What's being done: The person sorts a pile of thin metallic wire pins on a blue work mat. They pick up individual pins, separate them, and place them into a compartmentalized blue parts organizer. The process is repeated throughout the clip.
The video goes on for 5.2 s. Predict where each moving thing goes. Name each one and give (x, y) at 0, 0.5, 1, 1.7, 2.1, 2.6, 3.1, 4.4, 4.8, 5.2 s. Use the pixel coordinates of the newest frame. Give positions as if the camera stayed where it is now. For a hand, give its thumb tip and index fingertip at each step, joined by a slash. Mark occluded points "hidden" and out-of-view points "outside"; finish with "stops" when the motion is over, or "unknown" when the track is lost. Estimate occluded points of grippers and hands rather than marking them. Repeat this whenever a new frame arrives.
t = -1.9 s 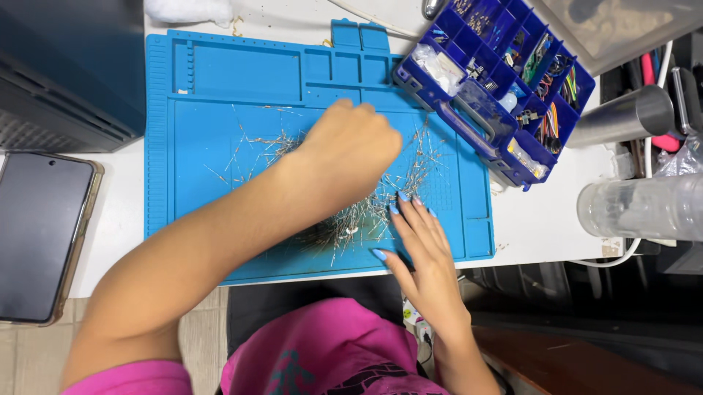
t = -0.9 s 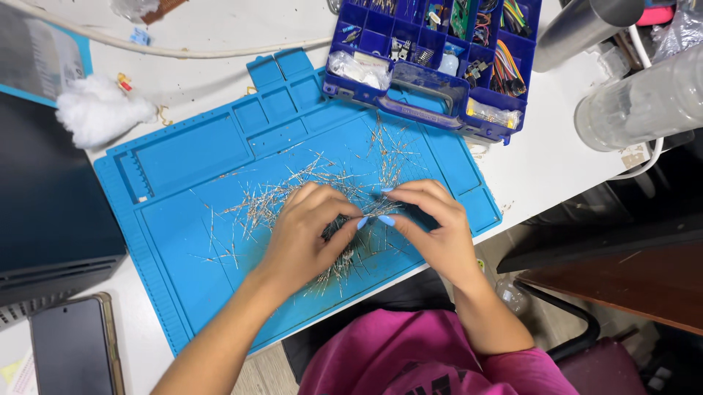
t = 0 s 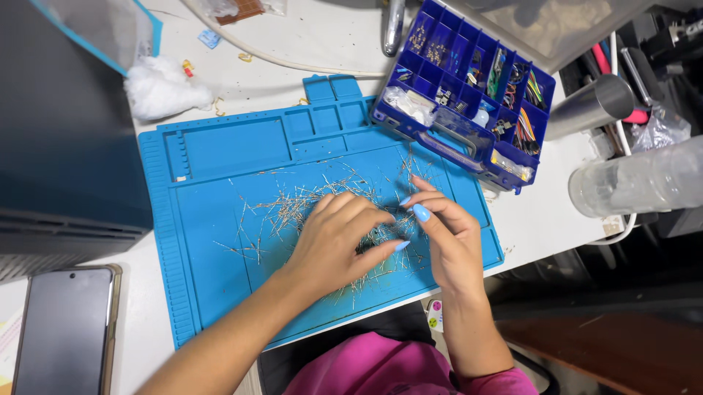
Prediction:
thin metal wire pin: (404, 216) (395, 222) (396, 222) (405, 221) (403, 228) (413, 234) (406, 233) (487, 34) hidden hidden
left hand: (397, 241)/(393, 221) (397, 235)/(397, 227) (394, 230)/(398, 232) (400, 240)/(399, 227) (396, 235)/(400, 241) (397, 239)/(397, 240) (408, 237)/(408, 250) (407, 245)/(396, 261) (374, 219)/(367, 237) (380, 241)/(382, 223)
right hand: (418, 208)/(412, 217) (402, 219)/(400, 226) (400, 216)/(399, 223) (416, 213)/(414, 223) (408, 219)/(406, 228) (429, 216)/(427, 224) (411, 230)/(410, 239) (490, 25)/(489, 34) (466, 32)/(477, 47) (430, 244)/(422, 220)

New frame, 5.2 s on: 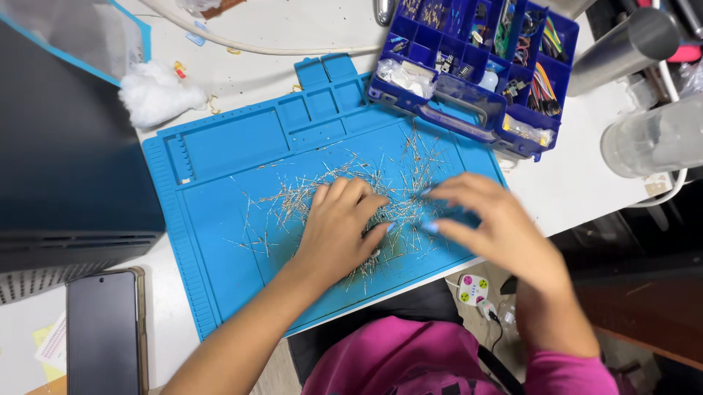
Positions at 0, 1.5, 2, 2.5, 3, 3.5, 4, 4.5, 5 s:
thin metal wire pin: hidden (406, 213) (410, 216) outside hidden hidden hidden hidden hidden
left hand: (384, 223)/(385, 205) (397, 207)/(399, 215) (404, 218)/(405, 222) (395, 218)/(391, 226) (386, 208)/(381, 217) (343, 186)/(343, 178) (352, 216)/(347, 198) (354, 195)/(347, 197) (341, 179)/(340, 192)
right hand: (435, 222)/(424, 198) (420, 206)/(414, 205) (415, 205)/(412, 209) outside/(510, 3) outside (378, 167)/(373, 163) (386, 194)/(376, 194) (385, 197)/(371, 183) (375, 205)/(373, 206)

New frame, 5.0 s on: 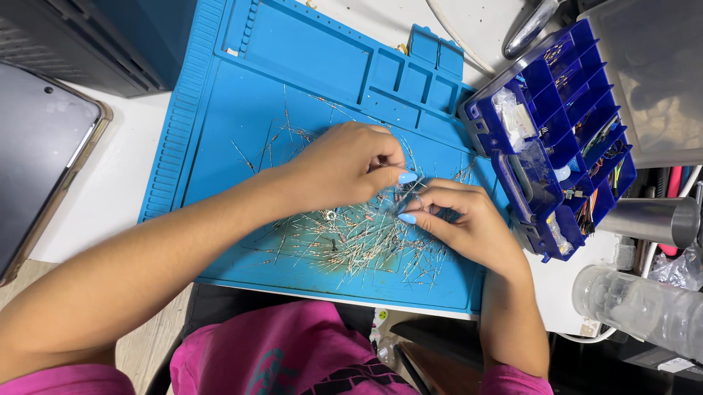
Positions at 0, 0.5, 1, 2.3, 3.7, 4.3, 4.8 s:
thin metal wire pin: (404, 171) (412, 166) (427, 180) (430, 180) (434, 182) (498, 151) (578, 97)
left hand: (398, 171)/(387, 183) (403, 166)/(395, 181) (418, 171)/(405, 193) (426, 181)/(421, 179) (425, 183)/(420, 179) (428, 195)/(422, 192) (421, 199)/(412, 197)
right hand: (407, 216)/(405, 216) (412, 211)/(412, 206) (439, 180)/(435, 182) (431, 181)/(431, 176) (444, 178)/(434, 178) (537, 143)/(521, 147) (590, 100)/(585, 102)

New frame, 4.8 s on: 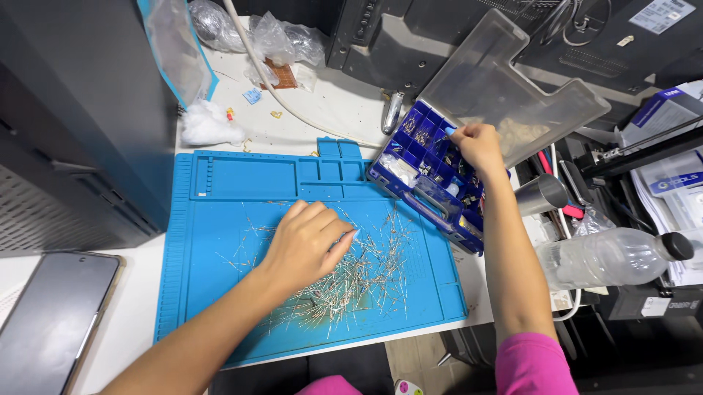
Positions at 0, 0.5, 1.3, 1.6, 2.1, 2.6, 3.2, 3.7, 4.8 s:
thin metal wire pin: hidden hidden hidden hidden hidden (361, 232) (366, 212) (416, 147) hidden
left hand: (353, 232)/(348, 234) (348, 219)/(343, 221) (349, 242)/(351, 235) (352, 249)/(355, 244) (350, 249)/(352, 245) (354, 232)/(353, 233) (360, 214)/(358, 217) (418, 143)/(405, 143) (325, 256)/(320, 239)
right hand: (453, 137)/(452, 139) (388, 202)/(382, 191) (373, 226)/(368, 228) (373, 227)/(368, 228) (372, 226)/(367, 229) (367, 236)/(365, 233) (374, 228)/(373, 233) (378, 223)/(377, 227) (366, 234)/(365, 239)

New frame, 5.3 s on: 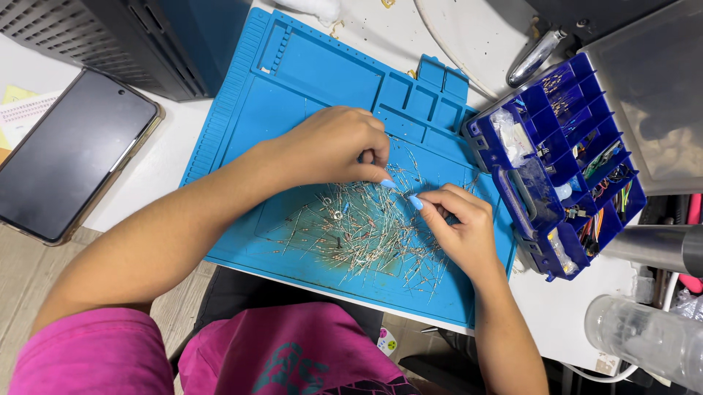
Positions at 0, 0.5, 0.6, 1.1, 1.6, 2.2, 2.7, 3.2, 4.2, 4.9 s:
thin metal wire pin: hidden hidden hidden hidden (382, 179) (393, 165) (474, 149) (538, 117) hidden hidden
left hand: (381, 175)/(375, 172) (356, 173)/(360, 164) (356, 176)/(357, 169) (359, 180)/(360, 172) (374, 184)/(369, 176) (393, 163)/(380, 166) (480, 136)/(482, 135) (549, 101)/(550, 99) (461, 141)/(462, 136) (434, 166)/(439, 163)
right hand: (419, 199)/(415, 203) (417, 200)/(414, 202) (417, 200)/(412, 202) (417, 200)/(413, 203) (426, 203)/(421, 207) (427, 209)/(420, 213) (429, 209)/(420, 213) (431, 209)/(424, 213) (433, 211)/(430, 204) (414, 204)/(414, 195)

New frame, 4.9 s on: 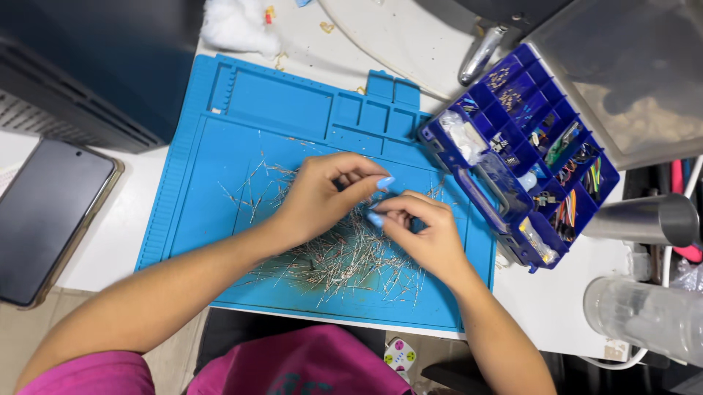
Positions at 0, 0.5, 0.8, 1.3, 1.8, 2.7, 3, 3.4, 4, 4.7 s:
thin metal wire pin: (373, 207) (394, 191) (395, 192) (385, 203) (389, 208) (394, 221) (399, 222) (400, 213) (390, 219) (472, 108)
left hand: (383, 180)/(388, 176) (378, 178)/(385, 174) (381, 188)/(389, 179) (386, 192)/(389, 192) (389, 200)/(391, 201) (388, 228)/(385, 233) (390, 233)/(388, 236) (393, 215)/(393, 216) (393, 213)/(397, 214) (461, 105)/(454, 107)
right hand: (376, 218)/(373, 209) (399, 199)/(394, 197) (397, 204)/(390, 202) (383, 213)/(380, 215) (386, 214)/(385, 217) (398, 211)/(395, 218) (402, 207)/(402, 216) (406, 203)/(402, 210) (383, 226)/(389, 235) (389, 213)/(389, 217)

